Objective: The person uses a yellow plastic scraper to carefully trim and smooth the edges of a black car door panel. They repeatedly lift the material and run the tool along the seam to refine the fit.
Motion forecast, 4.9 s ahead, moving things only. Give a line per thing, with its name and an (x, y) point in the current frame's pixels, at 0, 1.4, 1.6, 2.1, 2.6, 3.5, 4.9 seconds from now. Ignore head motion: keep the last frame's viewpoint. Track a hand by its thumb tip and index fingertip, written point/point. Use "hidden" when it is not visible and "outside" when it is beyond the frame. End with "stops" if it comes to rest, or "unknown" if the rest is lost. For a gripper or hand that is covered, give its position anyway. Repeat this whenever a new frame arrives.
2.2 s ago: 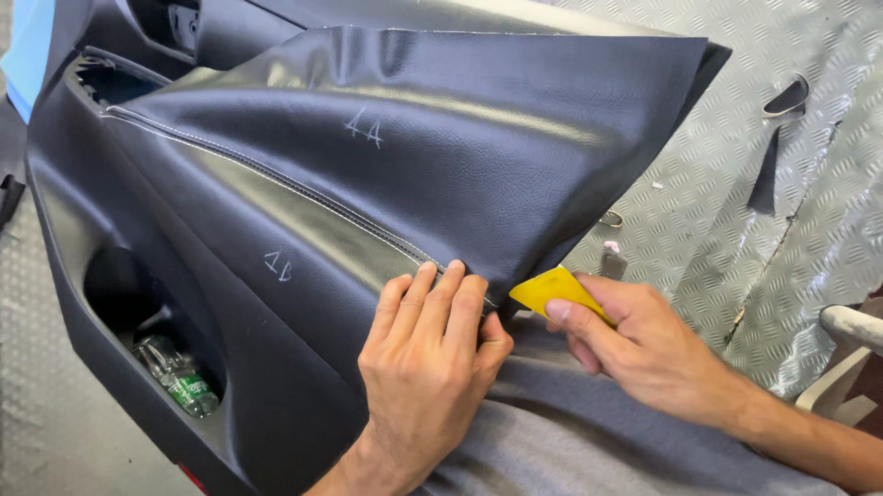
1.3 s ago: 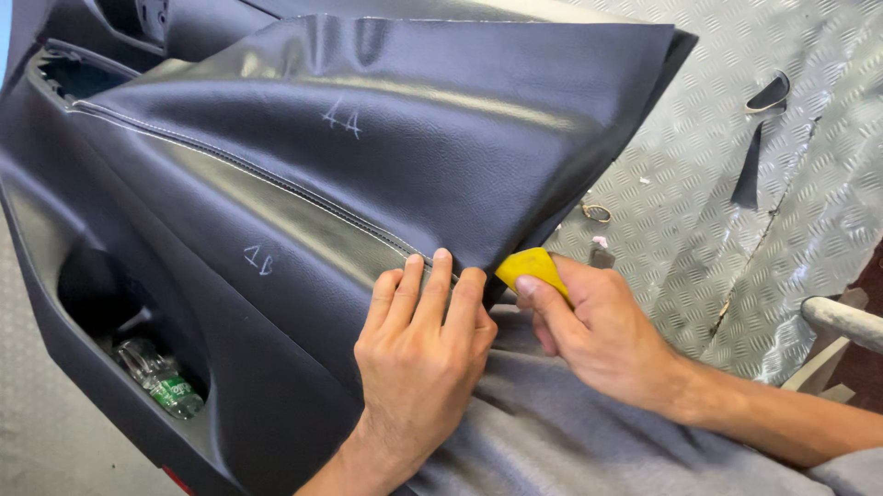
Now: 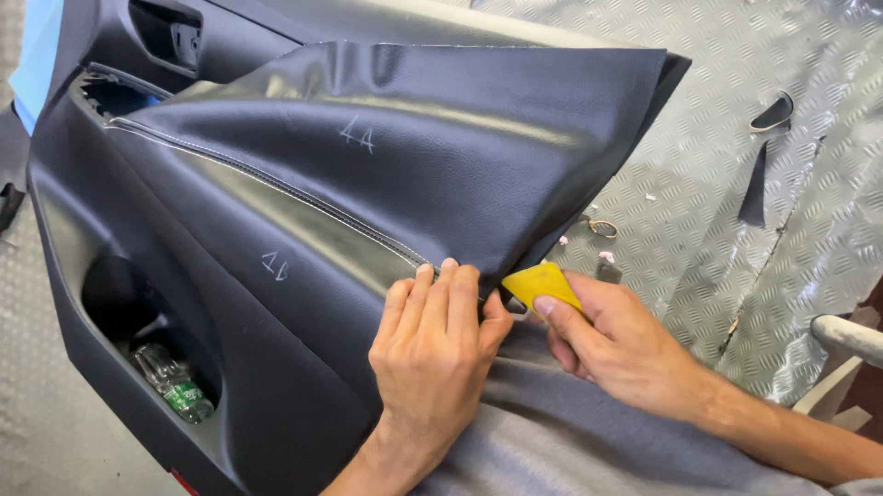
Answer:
yellow plastic scraper: (545, 288) (540, 292) (531, 287) (537, 306) (532, 345) (498, 323) (508, 331)
black leather-covered car door panel: (313, 207) (310, 205) (308, 207) (300, 207) (299, 205) (300, 210) (292, 218)
left hand: (487, 292)/(466, 270) (481, 303)/(470, 271) (481, 301)/(471, 271) (468, 311)/(454, 271) (446, 346)/(440, 309) (457, 345)/(446, 324) (438, 356)/(436, 320)
right hand: (545, 305)/(542, 323) (532, 299)/(528, 317) (527, 298)/(530, 322) (536, 320)/(531, 336) (521, 331)/(503, 353) (526, 341)/(487, 305) (547, 343)/(483, 302)

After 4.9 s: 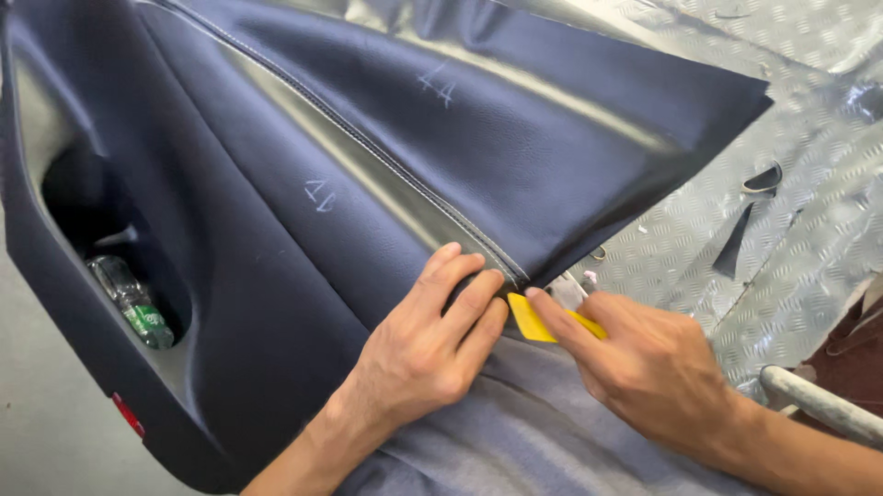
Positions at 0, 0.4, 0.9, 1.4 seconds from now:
right hand: (583, 340)/(534, 287) (584, 339)/(533, 287) (574, 335)/(530, 282) (554, 344)/(523, 281)

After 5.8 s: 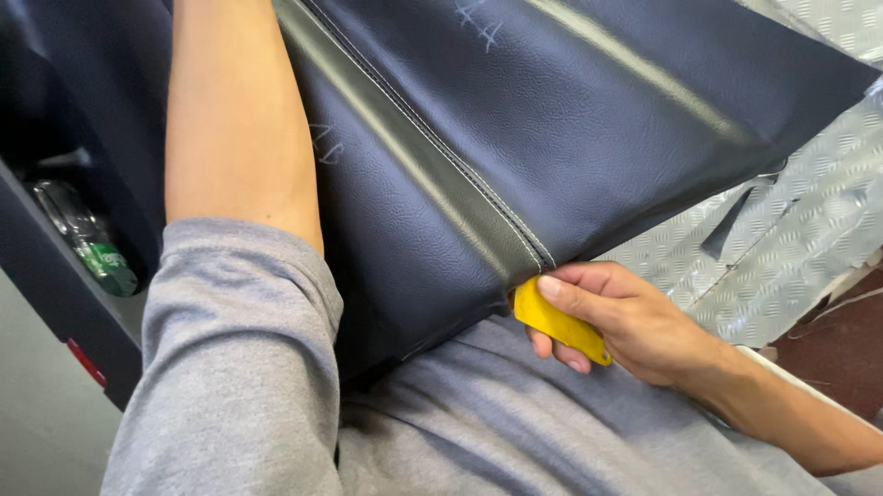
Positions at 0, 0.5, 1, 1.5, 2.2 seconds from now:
yellow plastic scraper: (557, 320) (563, 311) (548, 316) (551, 307) (563, 300)
right hand: (546, 283)/(523, 315) (551, 278)/(528, 306) (567, 307)/(535, 295) (539, 296)/(521, 304) (559, 310)/(536, 297)

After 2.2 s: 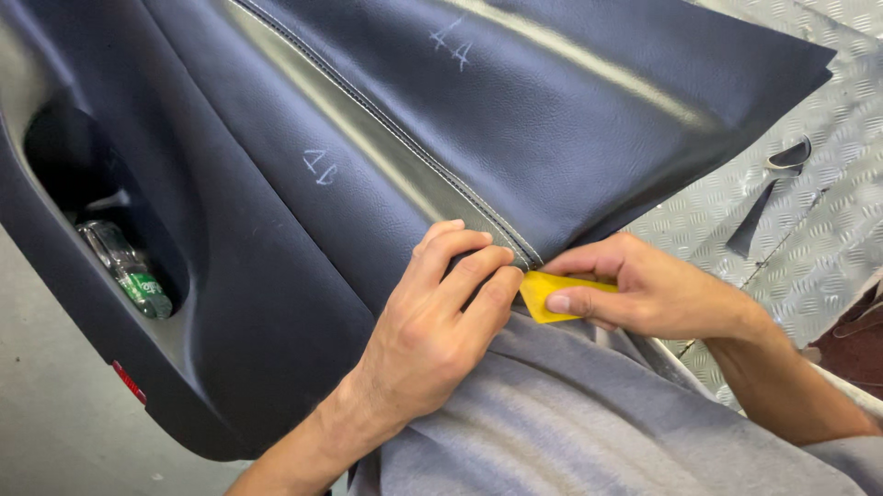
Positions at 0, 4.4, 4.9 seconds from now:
yellow plastic scraper: (560, 296) (675, 227) (651, 238)
black leather-covered car door panel: (378, 113) (385, 99) (400, 95)
left hand: (505, 309)/(514, 267) (534, 232)/(524, 177) (556, 281)/(563, 248)
right hand: (556, 306)/(535, 295) (624, 234)/(646, 222) (598, 247)/(620, 244)

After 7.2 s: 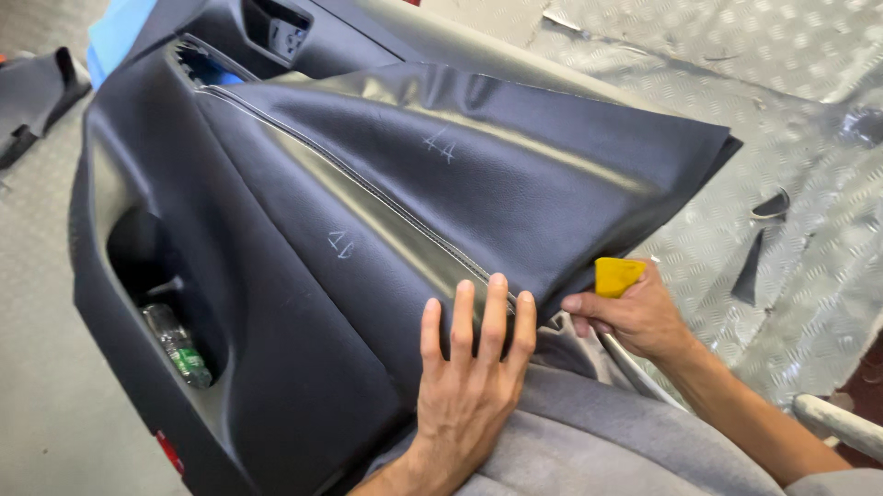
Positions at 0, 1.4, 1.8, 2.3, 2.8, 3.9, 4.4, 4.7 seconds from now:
yellow plastic scraper: (618, 277) (620, 291) (625, 286) (615, 285) (624, 289) (578, 312) (568, 309) (567, 309)
black leather-covered car door panel: (384, 204) (466, 223) (465, 224) (462, 216) (467, 215) (388, 200) stops
left hand: (519, 342)/(524, 297) (540, 339)/(554, 291) (562, 343)/(562, 292) (564, 303)/(565, 285) (557, 306)/(560, 286) (222, 141)/(216, 146) (225, 149)/(221, 153) (222, 145)/(220, 155)
right hand: (567, 302)/(583, 308) (568, 313)/(556, 284) (566, 300)/(561, 276) (560, 294)/(552, 273) (576, 291)/(558, 278) (564, 308)/(556, 297) (559, 311)/(550, 319) (557, 310)/(550, 318)

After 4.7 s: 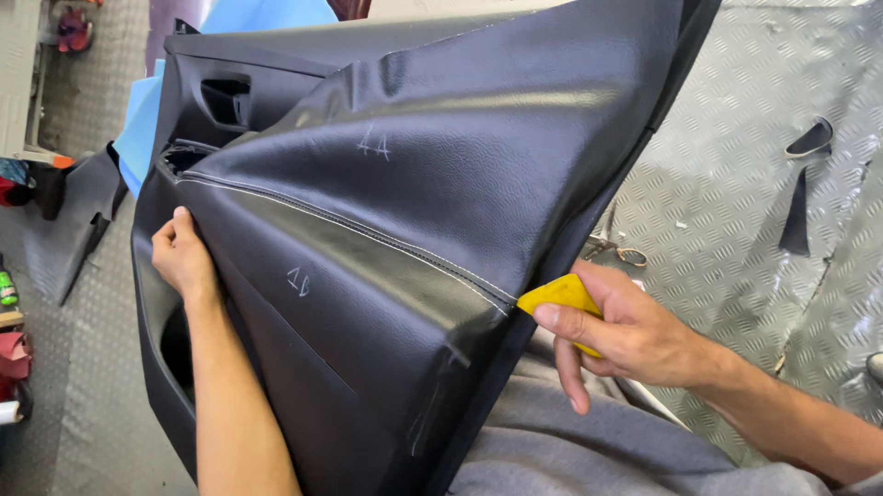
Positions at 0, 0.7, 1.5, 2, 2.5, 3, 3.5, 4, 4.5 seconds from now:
yellow plastic scraper: (566, 304) (568, 319) (656, 279) (605, 312) (593, 307) (577, 304) (570, 300) (578, 341) (572, 348)
black leather-covered car door panel: (337, 220) (330, 219) (450, 194) (374, 216) (357, 224) (356, 227) (356, 223) (362, 225) (341, 221)
left hand: (181, 212)/(187, 222) (172, 219)/(176, 219) (233, 295)/(217, 309) (212, 130)/(221, 143) (234, 137)/(230, 159) (240, 142)/(239, 161) (236, 148)/(238, 163) (237, 143)/(240, 157) (510, 323)/(489, 270)
right hand: (549, 309)/(548, 321) (519, 297)/(540, 323) (625, 271)/(624, 273) (578, 292)/(583, 303) (576, 300)/(559, 313) (567, 309)/(555, 324) (552, 310)/(543, 322) (548, 313)/(542, 325) (555, 322)/(532, 329)

